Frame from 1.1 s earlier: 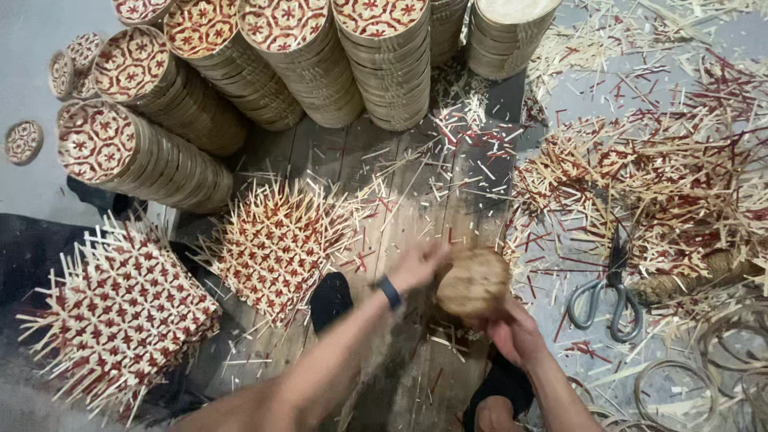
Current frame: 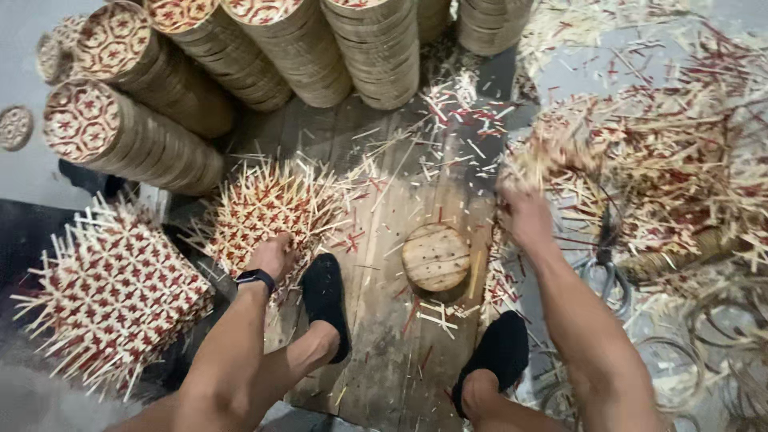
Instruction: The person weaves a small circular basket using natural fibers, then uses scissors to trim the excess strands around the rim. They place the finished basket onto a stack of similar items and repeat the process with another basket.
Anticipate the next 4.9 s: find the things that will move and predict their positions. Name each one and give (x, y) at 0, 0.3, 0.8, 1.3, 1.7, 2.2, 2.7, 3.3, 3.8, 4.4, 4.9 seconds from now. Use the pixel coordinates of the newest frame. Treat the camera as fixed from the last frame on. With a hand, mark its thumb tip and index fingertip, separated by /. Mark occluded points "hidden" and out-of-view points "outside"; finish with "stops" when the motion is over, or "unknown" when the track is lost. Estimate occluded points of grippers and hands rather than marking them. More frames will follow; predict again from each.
red and cream woven mat: (269, 223) (275, 226) (444, 258) (442, 265) (441, 265) (419, 269) (469, 267) (446, 271) stops
thin bamboo ring: hidden hidden hidden hidden hidden hidden (657, 374) (666, 318) (418, 255) (430, 231) (458, 320)
bunch of woven fiber offcuts: (552, 149) (652, 197) hidden hidden hidden hidden hidden hidden hidden hidden hidden
left hand: (294, 250)/(290, 238) (266, 212)/(271, 206) (430, 318)/(449, 295) (402, 263)/(388, 244) (397, 255)/(389, 247) (381, 261)/(367, 250) (450, 283)/(472, 275) (533, 384)/(559, 356) (466, 297)/(463, 275) (420, 248)/(443, 236) (427, 240)/(447, 241)
right hand: (502, 210)/(498, 189) (696, 214)/(701, 205) (527, 272)/(515, 265) (479, 273)/(497, 281) (484, 279)/(505, 282) (617, 370)/(632, 377) (639, 370)/(639, 369) (671, 317)/(647, 343) (468, 269)/(472, 246) (424, 285)/(438, 254) (446, 277)/(457, 264)

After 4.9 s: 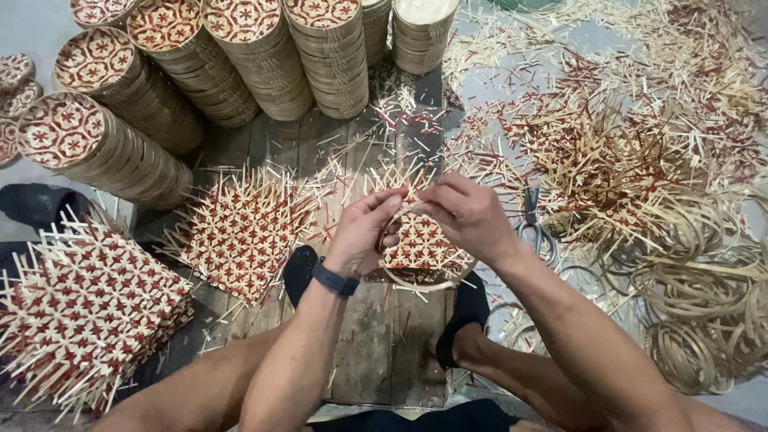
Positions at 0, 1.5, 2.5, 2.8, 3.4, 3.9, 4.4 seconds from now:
thin bamboo ring: (427, 248) (402, 227) (397, 240) (398, 244) (398, 247) (411, 247) (402, 248)
left hand: (395, 193)/(409, 195) (368, 186)/(373, 194) (368, 237)/(362, 231) (369, 240)/(363, 235) (371, 240)/(366, 235) (399, 220)/(399, 213) (400, 216)/(400, 217)
right hand: (414, 212)/(421, 200) (434, 207)/(436, 210) (426, 235)/(431, 230) (426, 238)/(431, 234) (427, 240)/(432, 235) (395, 269)/(396, 288) (419, 245)/(422, 254)

